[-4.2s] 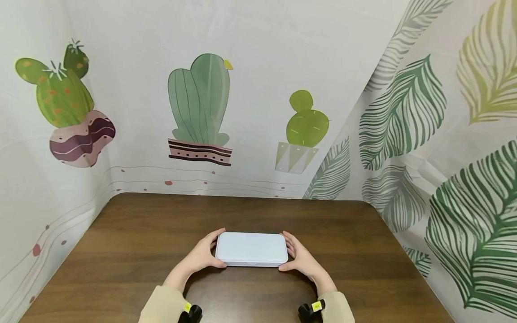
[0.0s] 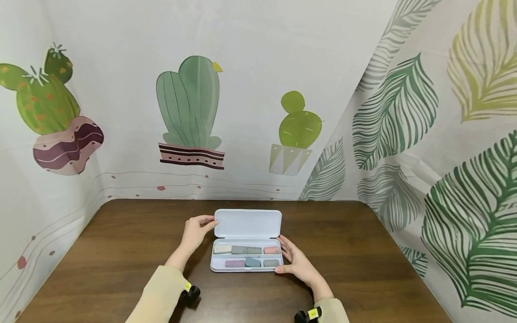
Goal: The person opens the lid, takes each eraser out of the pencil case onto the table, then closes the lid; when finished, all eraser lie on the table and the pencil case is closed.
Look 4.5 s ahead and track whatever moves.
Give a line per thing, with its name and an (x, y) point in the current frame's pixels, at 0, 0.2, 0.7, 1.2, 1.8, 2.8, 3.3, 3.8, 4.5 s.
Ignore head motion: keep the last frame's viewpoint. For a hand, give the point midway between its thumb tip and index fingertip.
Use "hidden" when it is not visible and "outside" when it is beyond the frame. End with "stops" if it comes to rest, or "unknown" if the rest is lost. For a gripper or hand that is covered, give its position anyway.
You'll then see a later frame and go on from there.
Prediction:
left hand: (217, 221) (217, 222) (217, 225) (217, 226) (216, 226) (230, 249) stops

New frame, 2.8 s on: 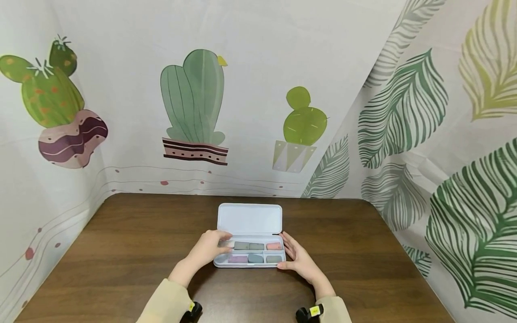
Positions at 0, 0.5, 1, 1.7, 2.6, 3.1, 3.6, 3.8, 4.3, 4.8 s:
white eraser: (228, 244) (228, 244) (228, 245) (228, 245) (230, 245) (229, 245) (222, 236) (217, 234) (207, 240) (207, 243)
left hand: (233, 245) (233, 246) (233, 246) (234, 244) (232, 245) (232, 244) (230, 235) (224, 233) (213, 238) (213, 242)

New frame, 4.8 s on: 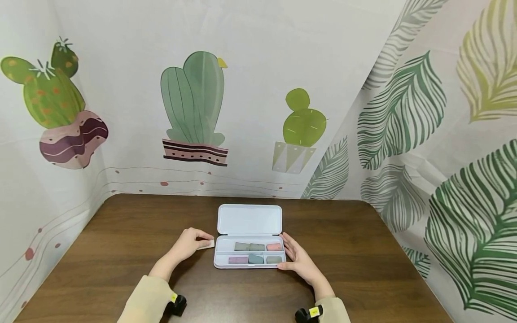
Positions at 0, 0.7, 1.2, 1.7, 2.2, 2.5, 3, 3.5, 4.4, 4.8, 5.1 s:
left hand: (213, 242) (213, 241) (214, 235) (229, 236) (243, 241) (244, 244) stops

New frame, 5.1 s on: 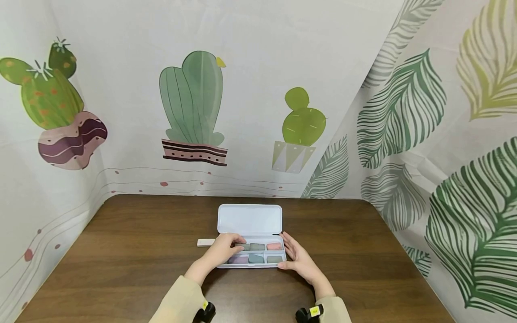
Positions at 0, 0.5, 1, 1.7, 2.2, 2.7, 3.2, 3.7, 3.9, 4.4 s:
gray eraser: (244, 246) (241, 244) (227, 237) (192, 238) (188, 242) stops
left hand: (246, 247) (244, 244) (229, 236) (195, 235) (190, 240) (192, 241) (193, 241) (193, 240) (192, 238) (206, 231)

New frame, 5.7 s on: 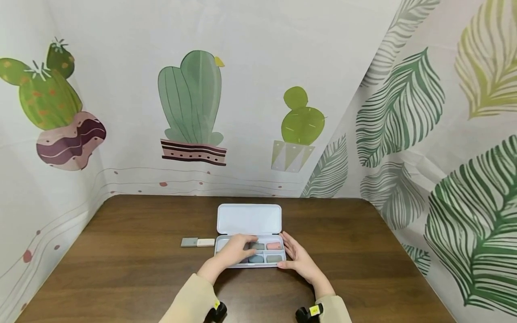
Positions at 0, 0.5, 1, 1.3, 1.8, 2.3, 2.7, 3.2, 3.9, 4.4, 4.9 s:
gray eraser: (258, 246) (258, 246) (259, 246) (259, 246) (259, 246) (259, 246) (252, 243) (220, 237) (179, 237) (172, 243) (174, 243)
left hand: (259, 246) (259, 247) (260, 245) (260, 245) (260, 246) (259, 247) (251, 243) (220, 237) (179, 236) (172, 242) (174, 242)

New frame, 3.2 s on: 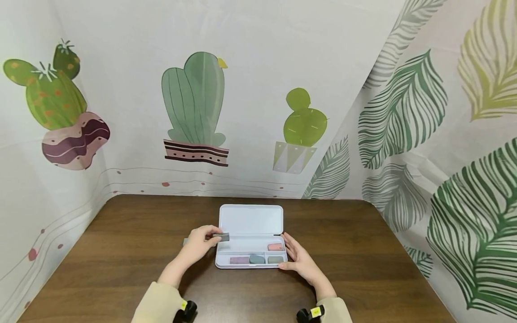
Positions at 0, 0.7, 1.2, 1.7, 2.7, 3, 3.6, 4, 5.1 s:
gray eraser: (222, 237) (181, 237) (175, 243) stops
left hand: (222, 237) (181, 236) (174, 241) (176, 242) (178, 236) (193, 231) (234, 233) (260, 240) (279, 246)

